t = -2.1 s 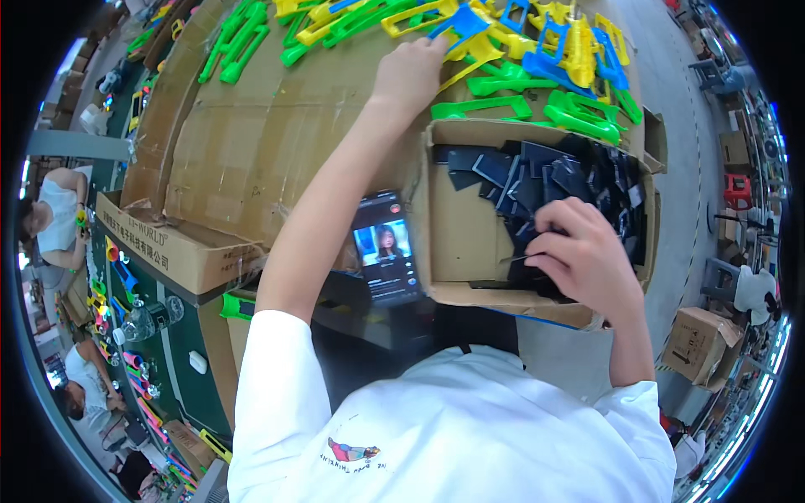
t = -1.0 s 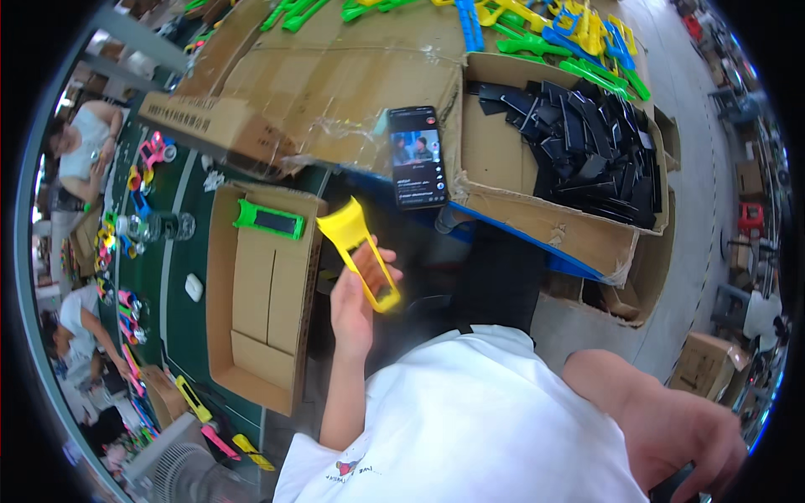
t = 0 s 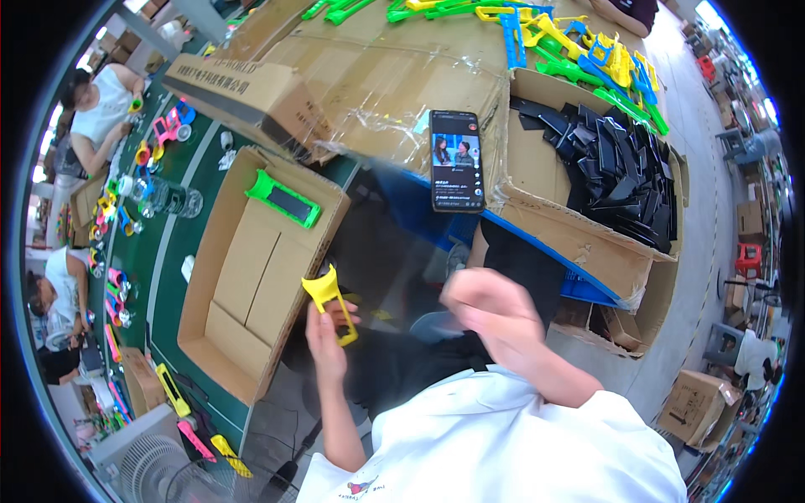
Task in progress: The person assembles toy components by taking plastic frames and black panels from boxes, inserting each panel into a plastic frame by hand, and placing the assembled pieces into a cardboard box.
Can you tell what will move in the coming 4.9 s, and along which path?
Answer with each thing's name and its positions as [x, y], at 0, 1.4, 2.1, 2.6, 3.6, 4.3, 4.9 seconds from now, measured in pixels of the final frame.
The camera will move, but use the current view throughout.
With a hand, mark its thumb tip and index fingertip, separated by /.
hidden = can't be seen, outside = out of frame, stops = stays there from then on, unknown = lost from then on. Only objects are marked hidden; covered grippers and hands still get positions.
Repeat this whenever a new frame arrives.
yellow plastic frame: [331, 304] [396, 266] [397, 261] [394, 257] [404, 263] [404, 259] [391, 265]
left hand: [323, 311]/[334, 294] [386, 272]/[389, 263] [391, 270]/[387, 256] [391, 269]/[386, 254] [395, 272]/[399, 261] [403, 274]/[398, 259] [389, 277]/[385, 268]
right hand: [461, 310]/[460, 309] [402, 273]/[402, 269] [402, 269]/[401, 266] [402, 265]/[401, 260] [396, 275]/[399, 255] [402, 259]/[409, 250] [393, 295]/[398, 287]

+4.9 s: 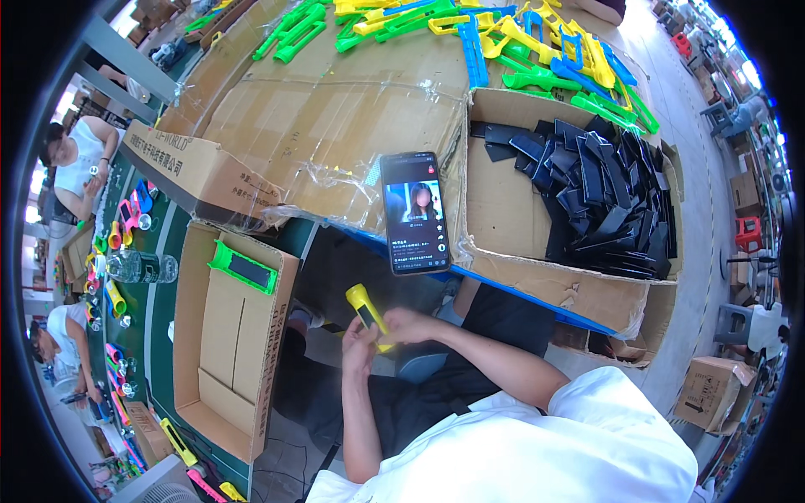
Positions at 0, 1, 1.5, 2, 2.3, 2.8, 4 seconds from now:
yellow plastic frame: [370, 317] [180, 413] [215, 411] [227, 423] stops
black rectangular panel: [367, 317] [180, 414] hidden hidden hidden hidden [228, 421]
blue plastic frame: [472, 53] [472, 53] [472, 53] [472, 53] [472, 53] [460, 36] [375, 316]
black rectangular panel: hidden hidden hidden hidden hidden [571, 177] [381, 321]
left hand: [374, 323]/[369, 313] [190, 418]/[168, 405] [221, 405]/[183, 391] [217, 347]/[193, 323] [428, 94]/[407, 79] [449, 48]/[440, 67] [382, 331]/[365, 309]
right hand: [379, 342]/[385, 332] [575, 340]/[582, 311] [573, 222]/[575, 196] [573, 211]/[572, 187] [590, 188]/[591, 170] [580, 232]/[585, 202] [395, 336]/[394, 328]

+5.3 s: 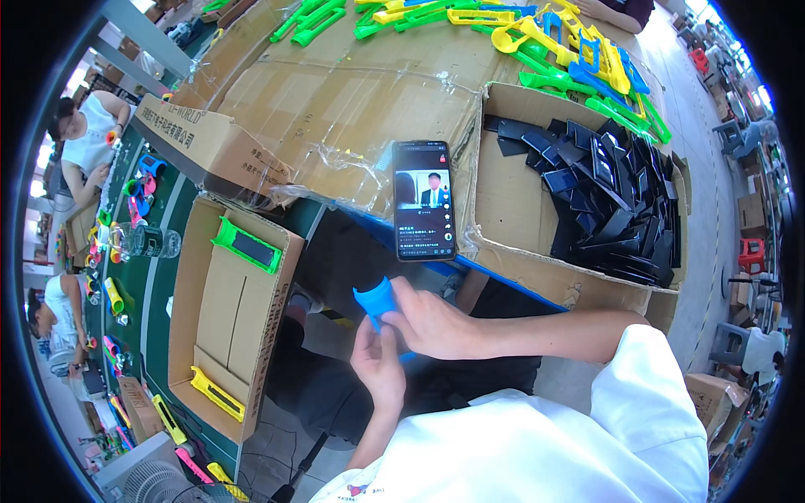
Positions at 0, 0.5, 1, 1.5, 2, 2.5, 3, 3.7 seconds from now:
blue plastic frame: [384, 313] [389, 313] [368, 326] [350, 343] [214, 403] [220, 374] [217, 374] [231, 374]
black rectangular panel: hidden hidden [370, 333] [352, 350] [221, 396] hidden hidden [236, 380]
left hand: [386, 328]/[376, 310] [393, 324]/[391, 309] [372, 335]/[357, 320] [379, 353]/[355, 333] [236, 392]/[220, 391] [228, 368]/[203, 367] [219, 371]/[198, 365] [430, 100]/[430, 78]
right hand: [390, 318]/[397, 297] [384, 319]/[397, 295] [387, 337]/[395, 329] [392, 372]/[401, 358] [401, 373]/[397, 355] [483, 474]/[474, 471] [507, 460]/[497, 460] [618, 207]/[622, 199]

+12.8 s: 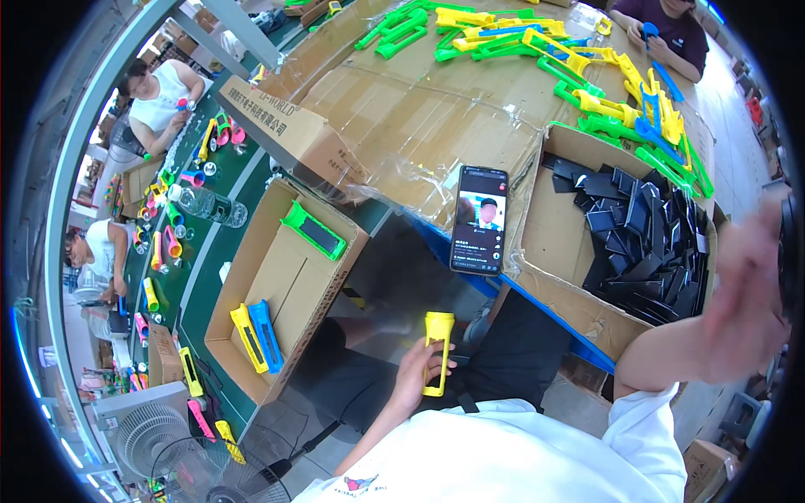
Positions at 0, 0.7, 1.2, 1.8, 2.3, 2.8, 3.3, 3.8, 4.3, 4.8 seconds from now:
yellow plastic frame: [436, 353] [415, 339] [424, 331] [425, 336] [423, 338] [427, 335] [414, 324] [404, 329] [293, 306] [260, 303]
black rectangular panel: hidden [424, 348] [432, 342] [433, 349] [429, 349] [423, 342] [417, 335] [403, 337] [337, 322] [268, 303]
left hand: [427, 346]/[440, 336] [414, 346]/[418, 329] [424, 336]/[424, 317] [422, 341]/[421, 323] [420, 344]/[425, 325] [423, 337]/[431, 324] [417, 334]/[414, 319] [412, 348]/[406, 327] [234, 361]/[224, 338] [276, 366]/[255, 330]

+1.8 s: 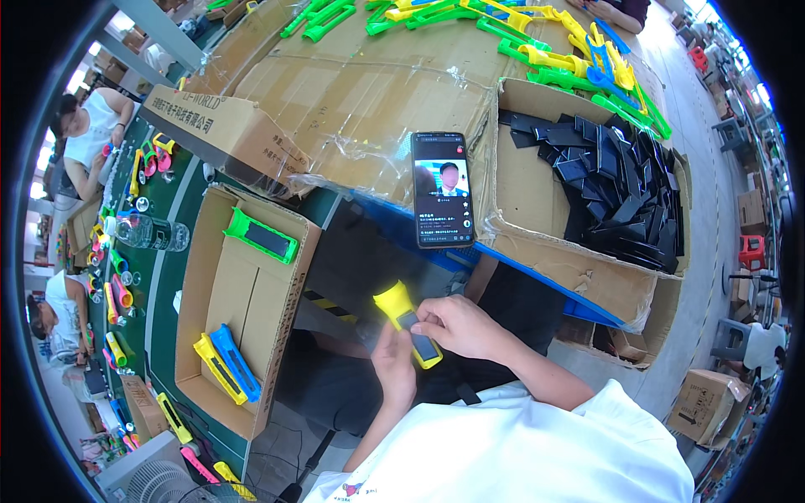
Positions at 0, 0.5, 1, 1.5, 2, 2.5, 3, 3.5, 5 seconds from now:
yellow plastic frame: [407, 324] [406, 327] [409, 323] [392, 313] [383, 321] [255, 322] [220, 324] [233, 332] [245, 357]
black rectangular panel: [419, 336] [413, 337] [405, 331] [397, 324] [382, 329] [309, 328] [229, 322] hidden hidden
left hand: [404, 330]/[398, 310] [402, 334]/[403, 312] [403, 325]/[409, 309] [397, 324]/[390, 307] [395, 340]/[383, 318] [210, 394]/[193, 372] [255, 388]/[224, 354] [249, 387]/[223, 364] [244, 356]/[233, 328]
right hand: [416, 329]/[425, 327] [413, 333]/[413, 308] [403, 322]/[415, 306] [414, 331]/[417, 315] [405, 358]/[416, 346] [309, 375]/[323, 352] [259, 346]/[261, 338] [251, 366]/[248, 359] [622, 364]/[716, 354]

